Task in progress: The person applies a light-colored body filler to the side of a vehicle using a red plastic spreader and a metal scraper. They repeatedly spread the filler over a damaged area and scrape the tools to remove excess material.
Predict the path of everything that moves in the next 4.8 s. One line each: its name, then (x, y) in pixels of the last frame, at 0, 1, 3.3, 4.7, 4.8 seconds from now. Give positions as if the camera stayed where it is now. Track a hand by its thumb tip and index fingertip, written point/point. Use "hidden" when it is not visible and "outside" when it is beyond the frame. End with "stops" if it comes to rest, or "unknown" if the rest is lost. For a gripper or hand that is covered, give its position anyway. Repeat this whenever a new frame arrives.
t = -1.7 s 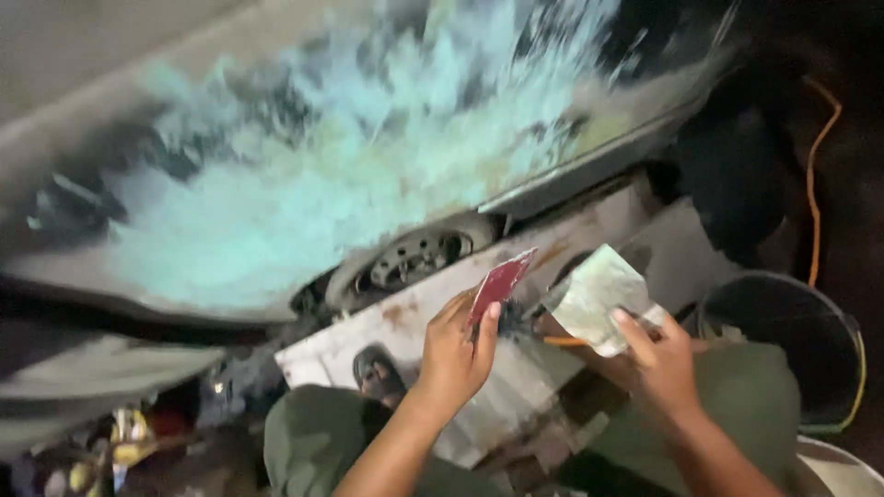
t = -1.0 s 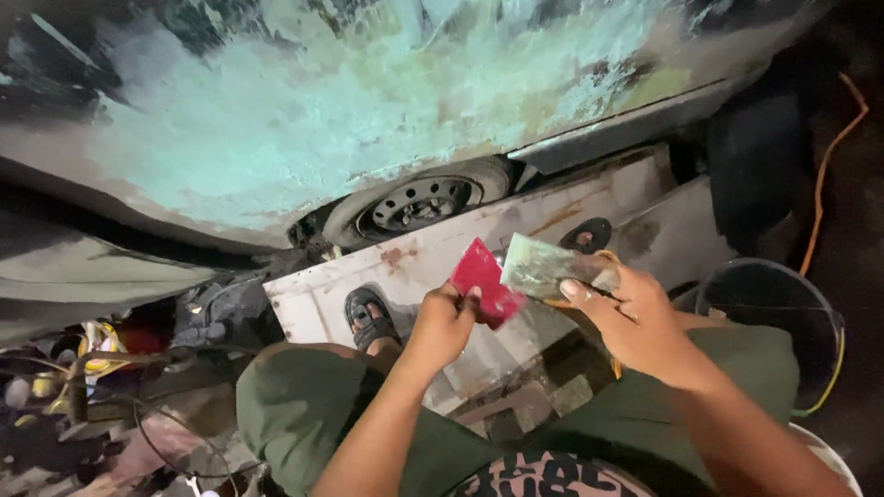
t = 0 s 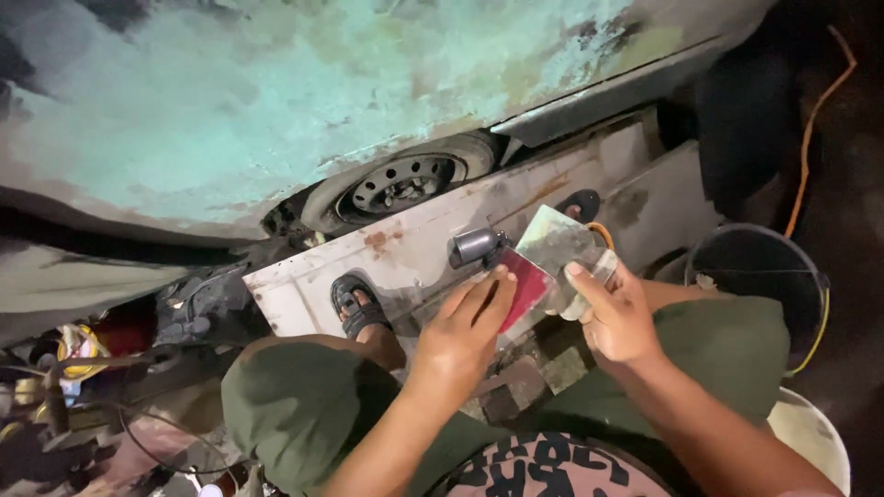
red plastic spreader: (519, 287) (428, 247) outside (492, 193) (487, 193)
metal scraper: (566, 258) (550, 268) (595, 247) outside outside
left hand: (488, 302)/(509, 273) (417, 258)/(402, 242) outside (490, 199)/(490, 220) (483, 200)/(485, 210)
right hand: (572, 263)/(571, 280) (563, 273)/(560, 263) (626, 232)/(615, 244) outside outside

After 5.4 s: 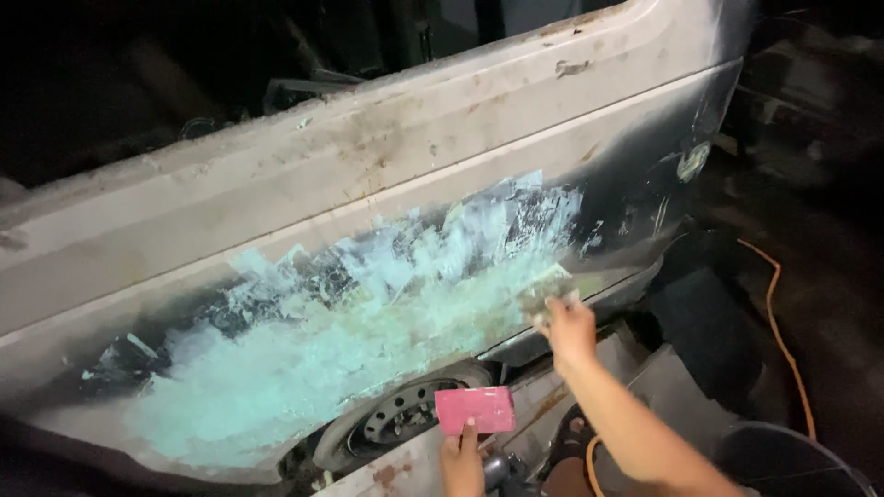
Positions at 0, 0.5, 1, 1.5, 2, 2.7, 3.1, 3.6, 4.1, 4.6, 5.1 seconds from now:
red plastic spreader: (474, 410) (481, 419) (474, 422) (503, 439) (504, 464) (484, 475) (495, 484) (511, 496) (491, 478) outside outside
metal scraper: (547, 295) (574, 101) (555, 408) (560, 418) (549, 439) (558, 451) (550, 452) (545, 456) (572, 447) (539, 457) (513, 496)
left hand: (469, 418)/(479, 422) (471, 429)/(480, 426) (466, 439)/(478, 447) (501, 464)/(503, 456) (515, 490)/outside (479, 496)/(496, 491) outside outside outside/(503, 490) outside outside
right hand: (548, 296)/(544, 295) (580, 127)/(585, 133) (575, 399)/(563, 388) (579, 437)/(577, 426) (565, 432)/(563, 446) (571, 439)/(570, 443) (561, 438)/(558, 442) (556, 440)/(553, 446) (585, 434)/(583, 436) (554, 442)/(553, 450) outside

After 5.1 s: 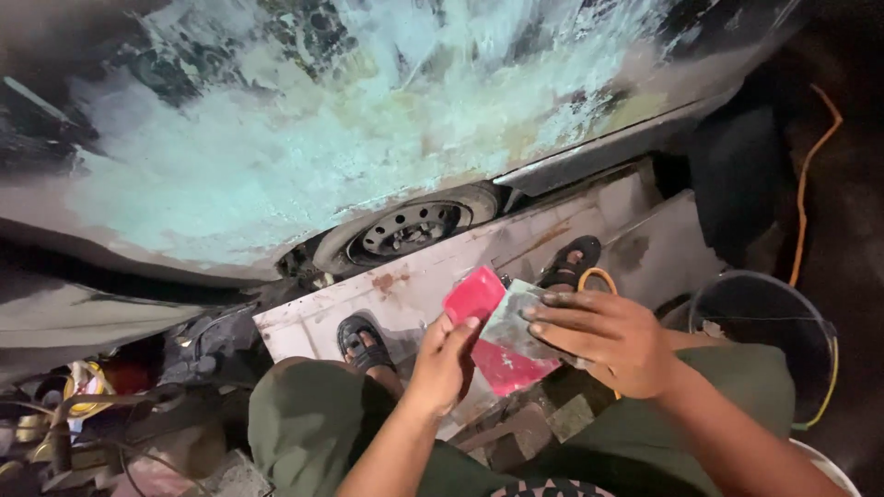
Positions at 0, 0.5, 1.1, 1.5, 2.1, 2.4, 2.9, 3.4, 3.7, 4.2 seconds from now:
red plastic spreader: (495, 334) (483, 299) (502, 319) (491, 309) (437, 296) (480, 313) (480, 345) (485, 336) (472, 312) (511, 357)
metal scraper: (530, 322) (575, 305) (559, 298) (575, 319) (530, 339) (588, 303) (553, 329) (563, 362) (555, 329) (546, 300)
left hand: (472, 319)/(482, 316) (472, 316)/(481, 317) (490, 342)/(504, 312) (432, 327)/(499, 306) (433, 304)/(433, 287) (454, 325)/(476, 306) (463, 338)/(482, 326) (474, 341)/(477, 331) (477, 333)/(464, 352) (508, 367)/(496, 378)
right hand: (567, 352)/(545, 327) (597, 304)/(588, 293) (579, 290)/(574, 281) (605, 331)/(588, 310) (571, 363)/(559, 337) (603, 295)/(616, 272) (566, 314)/(574, 292) (575, 364)/(587, 337) (564, 337)/(574, 319) (554, 299)/(563, 297)

